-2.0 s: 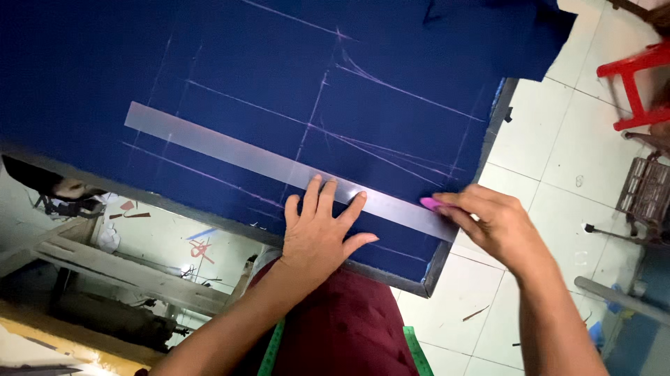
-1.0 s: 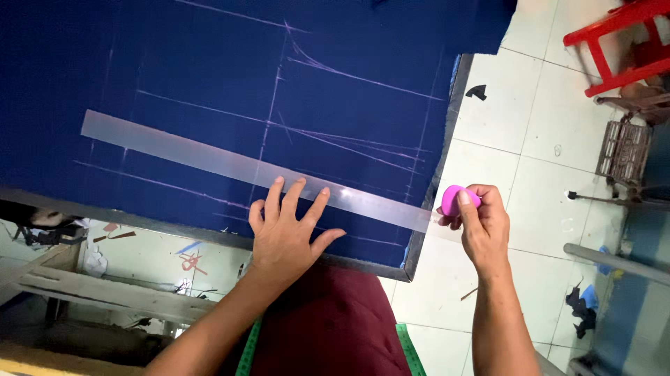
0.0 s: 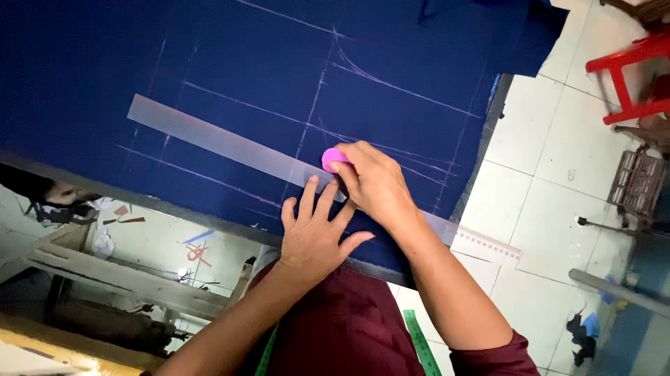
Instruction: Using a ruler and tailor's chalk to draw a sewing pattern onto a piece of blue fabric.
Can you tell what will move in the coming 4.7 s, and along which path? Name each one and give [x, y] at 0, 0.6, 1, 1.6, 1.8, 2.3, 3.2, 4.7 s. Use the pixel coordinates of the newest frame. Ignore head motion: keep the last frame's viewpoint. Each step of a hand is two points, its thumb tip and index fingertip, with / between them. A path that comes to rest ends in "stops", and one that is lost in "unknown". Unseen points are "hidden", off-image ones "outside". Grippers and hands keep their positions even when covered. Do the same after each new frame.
clear plastic ruler: [319, 181] [319, 183] [316, 182] [325, 183] [322, 183] [322, 185] [352, 186] [427, 225]
pink tailor's chalk: [335, 160] [455, 215] [498, 199] [439, 178] [352, 164] [406, 186] [430, 289] [440, 264]
left hand: [372, 236]/[355, 198] [371, 235]/[355, 194] [371, 244]/[359, 194] [373, 240]/[360, 192] [374, 239]/[357, 194] [375, 233]/[359, 191] [382, 238]/[386, 221] [424, 238]/[457, 172]
right hand: [334, 165]/[333, 155] [461, 221]/[455, 215] [503, 198]/[493, 200] [433, 176]/[435, 174] [347, 170]/[349, 162] [409, 192]/[407, 186] [435, 291]/[421, 281] [434, 265]/[451, 262]

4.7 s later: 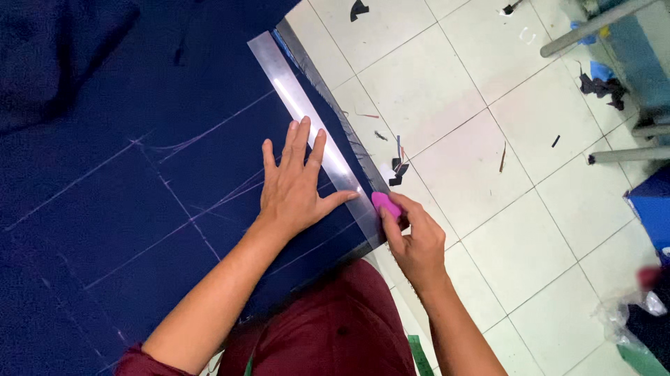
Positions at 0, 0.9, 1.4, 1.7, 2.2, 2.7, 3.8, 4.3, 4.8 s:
clear plastic ruler: [349, 188] [345, 188] [347, 189] [333, 185] [336, 164] [334, 161] [327, 167] [327, 168] [327, 174]
pink tailor's chalk: [385, 205] [334, 124] [414, 182] [348, 115] [334, 114] [280, 47] [335, 124] [270, 56] [390, 159]
left hand: [357, 198]/[324, 131] [358, 195]/[323, 133] [337, 166]/[308, 110] [328, 172]/[282, 107] [332, 150]/[285, 86] [333, 150]/[287, 89] [322, 155]/[274, 92] [323, 154]/[277, 94] [321, 157]/[271, 99]
right hand: [383, 209]/[390, 196] [327, 128]/[329, 114] [407, 195]/[421, 171] [348, 127]/[355, 101] [333, 125]/[335, 100] [281, 61]/[278, 35] [332, 126]/[342, 109] [266, 60]/[266, 47] [386, 164]/[385, 145]

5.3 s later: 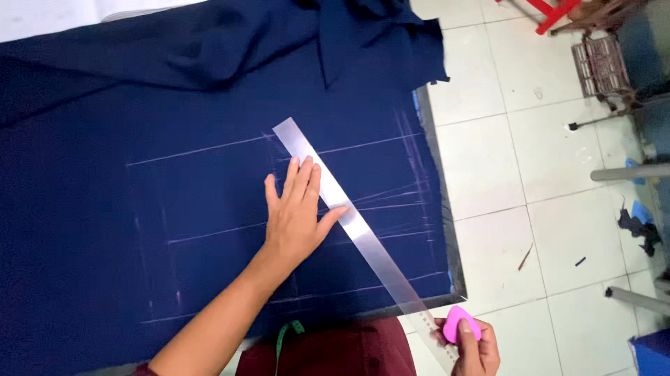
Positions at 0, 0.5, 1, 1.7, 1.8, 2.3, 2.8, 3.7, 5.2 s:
clear plastic ruler: [364, 238] [359, 241] [358, 232] [206, 200] [212, 209] [212, 197] [194, 191] [184, 177] [187, 91]
pink tailor's chalk: [461, 325] [339, 154] [405, 221] [403, 215] [434, 160] [407, 115] [389, 123] [320, 141] [275, 133]
left hand: [347, 210]/[319, 166] [345, 208]/[320, 166] [347, 206]/[320, 164] [251, 208]/[244, 203] [209, 203]/[200, 202] [190, 200]/[170, 204] [181, 190]/[152, 200] [177, 173]/[157, 178] [177, 78]/[153, 74]
right hand: [468, 323]/[461, 323] [336, 157]/[347, 157] [399, 225]/[406, 219] [404, 217]/[414, 223] [422, 165]/[433, 165] [410, 116]/[399, 117] [393, 125]/[389, 121] [324, 144]/[321, 141] [277, 140]/[278, 135]

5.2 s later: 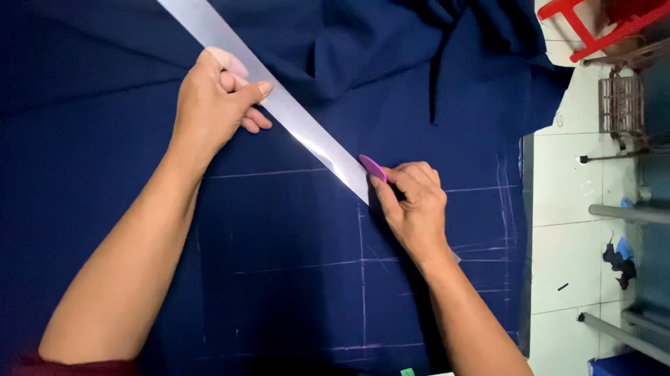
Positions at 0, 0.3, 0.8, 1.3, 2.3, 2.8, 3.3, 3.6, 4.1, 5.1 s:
clear plastic ruler: [277, 102] [278, 99] [126, 200] [91, 191] [49, 183] [37, 227] [43, 291] [245, 342] outside outside
pink tailor's chalk: [373, 168] [356, 147] [362, 140] [349, 143] [179, 158] [270, 130] [472, 314] [585, 326] [549, 364] [501, 358]
left hand: [270, 86]/[242, 77] [269, 81]/[244, 72] [88, 201]/[67, 205] [69, 190]/[46, 200] [82, 180]/[53, 185] outside outside [207, 341]/[207, 342] outside outside
right hand: [375, 177]/[375, 171] [361, 155]/[364, 156] [365, 147]/[359, 136] [355, 148]/[350, 142] [183, 160]/[184, 154] [269, 148]/[277, 141] [468, 321]/[474, 318] [581, 334]/[573, 323] [552, 373]/[539, 359] [501, 360]/[499, 356]

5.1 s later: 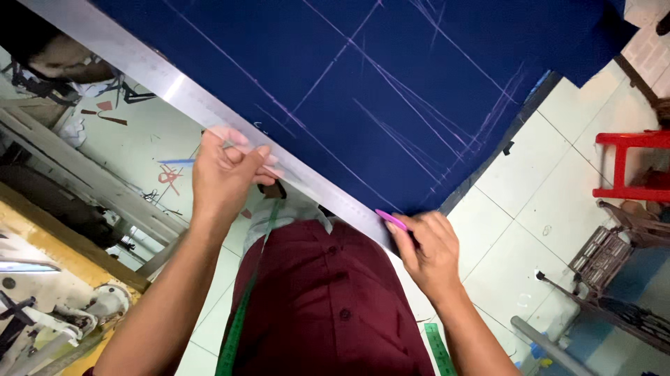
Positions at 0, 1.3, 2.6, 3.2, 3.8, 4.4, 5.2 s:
clear plastic ruler: [215, 115] [168, 42] outside outside [7, 60] [228, 88] [219, 111]
pink tailor's chalk: [392, 220] [323, 159] [202, 45] outside [353, 170] [467, 215] [439, 190]
left hand: [264, 147]/[241, 138] [177, 43]/[158, 24] outside outside outside [228, 81]/[206, 63] [234, 116]/[211, 110]
right hand: [390, 223]/[391, 218] [320, 161]/[328, 165] [197, 47]/[212, 55] outside/[173, 8] [348, 173]/[344, 161] [456, 219]/[453, 208] [427, 189]/[430, 189]

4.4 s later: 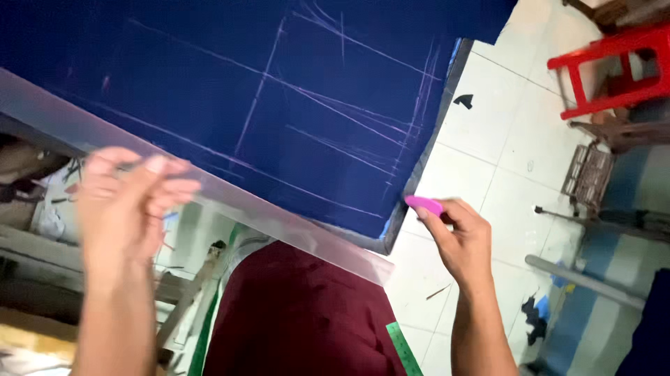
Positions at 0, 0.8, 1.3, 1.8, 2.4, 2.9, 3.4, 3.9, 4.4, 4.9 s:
clear plastic ruler: [162, 167] [165, 185] [138, 185] [143, 188] [253, 156] [274, 168] [279, 49] [337, 158] [324, 167] [331, 168]
pink tailor's chalk: [424, 206] [391, 191] [309, 183] [409, 168] [342, 203] [304, 187] [411, 255] [385, 229] [397, 203] [396, 203]
left hand: [159, 161]/[133, 152] [180, 185]/[157, 187] [186, 185]/[164, 189] [195, 193]/[174, 197] [267, 163]/[252, 149] [285, 168]/[271, 155] [299, 21]/[288, 33] [349, 162]/[361, 157] [346, 171]/[380, 170] [343, 174]/[381, 170]
right hand: [415, 212]/[410, 202] [381, 194]/[384, 192] [301, 188]/[307, 185] [403, 182]/[392, 173] [339, 204]/[343, 213] [298, 192]/[309, 201] [404, 257]/[401, 264] [388, 228]/[401, 230] [407, 206]/[415, 203] [403, 206]/[410, 201]

